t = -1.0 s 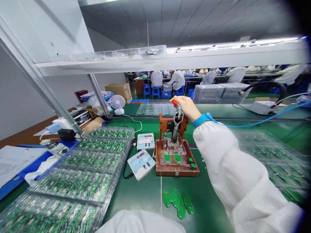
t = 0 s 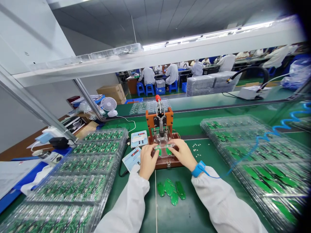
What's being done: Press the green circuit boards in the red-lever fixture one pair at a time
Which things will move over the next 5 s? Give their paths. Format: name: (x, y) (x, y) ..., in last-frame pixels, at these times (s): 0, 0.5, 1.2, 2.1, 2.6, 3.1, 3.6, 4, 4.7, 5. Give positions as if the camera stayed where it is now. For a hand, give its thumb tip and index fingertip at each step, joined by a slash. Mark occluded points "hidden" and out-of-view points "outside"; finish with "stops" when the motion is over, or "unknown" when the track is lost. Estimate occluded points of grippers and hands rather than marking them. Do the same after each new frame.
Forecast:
green oval circuit board: (159, 151) (168, 164) (255, 152) hidden hidden hidden hidden hidden hidden hidden
green oval circuit board: (169, 151) (172, 166) (260, 151) hidden hidden hidden hidden hidden hidden hidden
green oval circuit board: (180, 190) (180, 190) (180, 190) (180, 190) (180, 187) (170, 150) (169, 150) stops
green oval circuit board: (161, 189) (161, 189) (161, 189) (161, 189) (161, 189) (162, 190) (161, 187) (159, 152) stops
left hand: (156, 150)/(157, 146) (163, 161)/(160, 159) (164, 162)/(163, 156) (166, 163)/(167, 164) (160, 185)/(159, 184) (162, 194)/(162, 188) (161, 190)/(161, 186) (160, 153)/(160, 151) (159, 154)/(160, 152) (173, 176)/(178, 169)
right hand: (169, 148)/(167, 145) (172, 165)/(170, 163) (256, 145)/(256, 144) (197, 183)/(193, 184) (181, 196)/(178, 187) (170, 154)/(169, 149) (168, 154)/(168, 152) (169, 154)/(167, 152) (173, 149)/(171, 147) (175, 112)/(175, 107)

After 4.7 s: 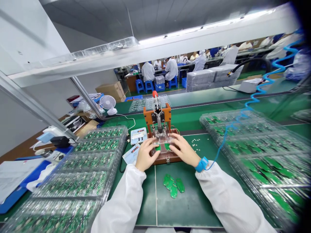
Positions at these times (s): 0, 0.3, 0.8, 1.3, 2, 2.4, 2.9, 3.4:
red-handled fixture lever: (155, 95) (155, 95) (154, 96) (158, 127) (160, 126) stops
left hand: (158, 150)/(159, 148) (172, 170)/(177, 164) (176, 175)/(180, 167) (177, 175)/(180, 168) (177, 171)/(178, 170) (171, 169)/(166, 174) (142, 158)/(142, 139) (142, 158)/(140, 138)
right hand: (171, 144)/(170, 143) (173, 107)/(172, 102) (151, 88)/(147, 86) (163, 135)/(155, 127) stops

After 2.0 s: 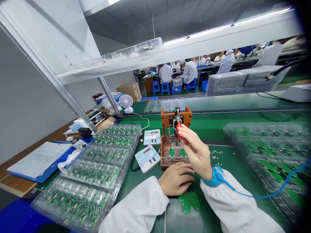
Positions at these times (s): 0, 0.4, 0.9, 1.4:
left hand: (192, 183)/(194, 182) (187, 180)/(179, 184) (153, 160)/(155, 141) (154, 161)/(153, 140)

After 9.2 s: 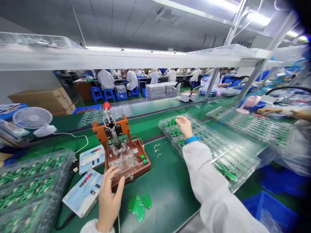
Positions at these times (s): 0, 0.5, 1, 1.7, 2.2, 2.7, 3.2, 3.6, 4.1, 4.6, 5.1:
red-handled fixture lever: (106, 106) (106, 106) (106, 106) (106, 106) (106, 106) (106, 106) (106, 106) (106, 106) (106, 106) (107, 108) (97, 141)
green oval circuit board: (174, 121) (184, 129) hidden hidden hidden hidden hidden hidden hidden hidden hidden
green oval circuit board: (173, 122) (182, 129) hidden hidden hidden hidden hidden hidden hidden hidden hidden
green oval circuit board: (146, 201) (146, 201) (146, 201) (146, 201) (146, 201) (130, 162) (130, 162) (130, 163) stops
green oval circuit board: (132, 203) (132, 203) (132, 203) (132, 203) (132, 203) (133, 207) (122, 186) (119, 168) stops
left hand: (122, 177)/(119, 170) (123, 179)/(122, 172) (123, 179)/(123, 173) (132, 201)/(134, 201) (132, 213)/(136, 205) (135, 215)/(135, 204) (123, 193)/(122, 188) (120, 171)/(119, 169) (123, 181)/(124, 179) (143, 194)/(145, 183) (144, 193)/(146, 184)
right hand: (169, 121)/(170, 119) (180, 125)/(181, 123) (180, 118)/(181, 118) (144, 199)/(142, 194) (147, 207)/(143, 198) (130, 167)/(127, 162) (131, 169)/(128, 164) (132, 168)/(128, 163) (133, 159)/(129, 159) (106, 97)/(108, 107) (108, 144)/(86, 133)

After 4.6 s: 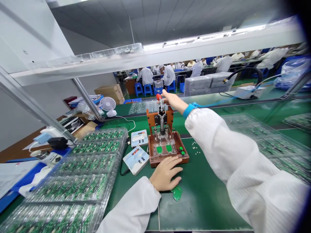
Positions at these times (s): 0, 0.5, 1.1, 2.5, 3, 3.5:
red-handled fixture lever: (159, 97) (162, 119) (162, 124) (166, 124) stops
left hand: (180, 178)/(183, 170) (181, 178)/(183, 171) (181, 174)/(184, 171) (143, 162)/(142, 141) (140, 161)/(139, 140) (139, 164)/(138, 141)
right hand: (160, 88)/(158, 97) (166, 124)/(156, 112) (168, 137)/(161, 128) stops

